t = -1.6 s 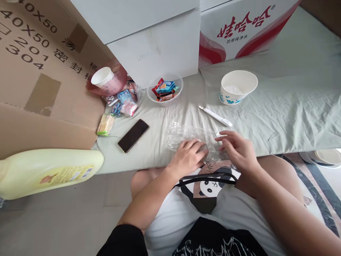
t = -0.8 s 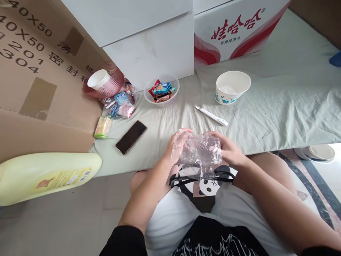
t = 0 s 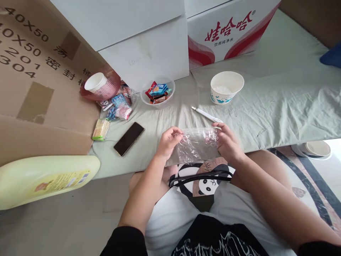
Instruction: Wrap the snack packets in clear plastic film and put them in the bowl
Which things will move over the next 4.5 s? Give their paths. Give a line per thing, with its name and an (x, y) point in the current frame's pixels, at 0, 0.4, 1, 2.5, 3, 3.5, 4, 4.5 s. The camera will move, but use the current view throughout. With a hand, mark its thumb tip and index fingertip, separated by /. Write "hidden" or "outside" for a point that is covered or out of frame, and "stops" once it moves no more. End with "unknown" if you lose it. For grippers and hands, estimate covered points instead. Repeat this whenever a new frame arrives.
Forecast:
clear plastic film: (197, 144) (199, 139) (199, 142) (200, 140) (227, 77) hidden hidden hidden
left hand: (183, 134)/(180, 134) (191, 138)/(189, 137) (185, 138)/(184, 137) (201, 140)/(199, 137) (187, 131)/(184, 131) (158, 122)/(155, 122) (119, 131)/(119, 136) (115, 129)/(118, 134)
right hand: (216, 131)/(211, 127) (208, 135)/(209, 123) (209, 136)/(208, 138) (202, 143)/(206, 134) (230, 85)/(228, 82) unknown

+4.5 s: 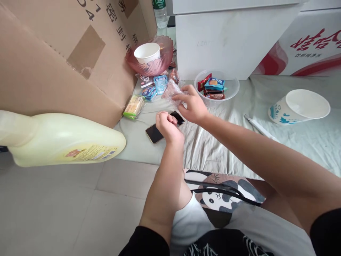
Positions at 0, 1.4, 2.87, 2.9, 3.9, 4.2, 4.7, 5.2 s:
clear plastic film: (173, 92) (228, 115) (233, 130) (232, 130) (241, 118) (249, 133) (240, 145) (240, 147)
red snack packets: (173, 92) (228, 116) (242, 135) (241, 133) (254, 122) (257, 129) (248, 131) (248, 131)
white utility knife: (260, 128) (259, 121) (332, 114) stops
left hand: (165, 109)/(166, 116) (238, 123)/(217, 109) (218, 120)/(213, 119) (215, 119)/(210, 119) (211, 121)/(214, 125) (230, 145)/(229, 154) (238, 140)/(234, 132) (229, 145)/(233, 136)
right hand: (181, 105)/(172, 100) (256, 132)/(243, 134) (263, 135)/(258, 135) (267, 134)/(262, 134) (290, 128)/(276, 126) (300, 135)/(285, 130) (260, 140)/(257, 147) (270, 134)/(263, 132)

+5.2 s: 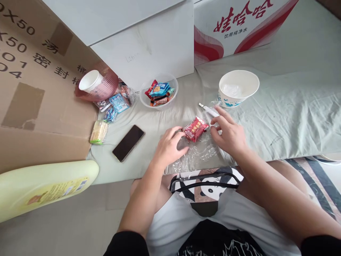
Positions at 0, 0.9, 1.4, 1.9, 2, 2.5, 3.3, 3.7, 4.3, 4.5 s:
clear plastic film: (194, 146) (187, 144) (182, 150) (188, 144) (187, 145) (191, 146) (189, 147) (190, 146) (183, 148) (186, 145)
red snack packets: (196, 129) (196, 130) (201, 126) (166, 90) (159, 82) (158, 78) (162, 75) (159, 87) stops
left hand: (185, 146)/(185, 137) (175, 133)/(173, 134) (160, 129)/(158, 133) (161, 129)/(158, 134) (159, 129)/(157, 135) (165, 129)/(167, 135) (167, 128)/(167, 134) (167, 129)/(166, 135) (166, 129)/(166, 134) (161, 121)/(164, 125)
right hand: (213, 127)/(210, 125) (196, 138)/(190, 124) (202, 128)/(201, 121) unknown

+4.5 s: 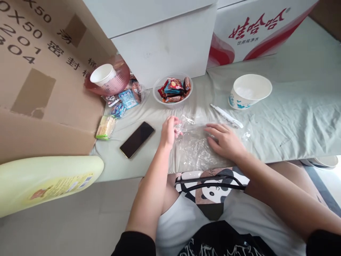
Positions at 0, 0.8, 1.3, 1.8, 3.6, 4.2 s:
clear plastic film: (198, 142) (208, 124) (209, 119) (206, 118) (208, 126) (211, 125)
left hand: (175, 117)/(177, 122) (197, 142)/(201, 144) (189, 138)/(193, 139) (173, 117)/(171, 122) unknown
right hand: (209, 137)/(202, 131) (233, 119)/(230, 113) (238, 127)/(233, 126) (240, 116)/(238, 119) (247, 116)/(243, 113) (251, 118)/(245, 113)

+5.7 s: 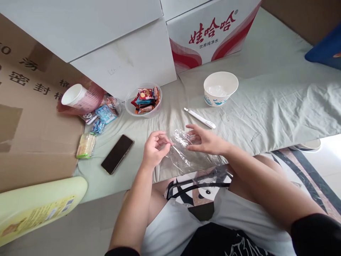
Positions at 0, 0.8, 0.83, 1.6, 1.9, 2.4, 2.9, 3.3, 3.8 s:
clear plastic film: (185, 149) (180, 147) (181, 147) (176, 140) (175, 134) (175, 140) (178, 135) (178, 131) (176, 139)
left hand: (170, 144)/(163, 134) (170, 138)/(170, 130) (170, 138)/(171, 131) (168, 136)/(162, 126) (170, 135)/(170, 132) (163, 135)/(164, 136) (169, 139)/(164, 131) (169, 136)/(164, 129) (173, 136)/(179, 137)
right hand: (187, 151)/(184, 135) (185, 131)/(185, 135) (185, 132)/(185, 136) (185, 135)/(185, 125) (184, 135)/(186, 129) (192, 132)/(190, 134) (186, 138)/(190, 132) (187, 140)/(189, 139) (181, 140)/(184, 132)

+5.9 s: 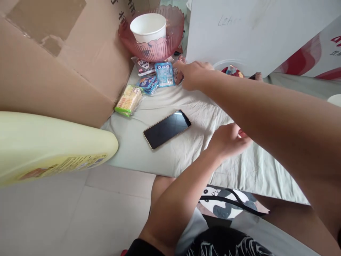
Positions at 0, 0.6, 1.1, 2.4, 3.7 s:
white utility knife: (302, 135) (302, 135) (302, 135) (302, 135) (271, 135)
film-wrapped brown snack packets: hidden (237, 68) (311, 132) (302, 140) (255, 112)
left hand: (252, 137)/(244, 140) (243, 131)/(241, 136) (282, 133)/(261, 124) (270, 128)/(255, 124) (262, 115)/(234, 99)

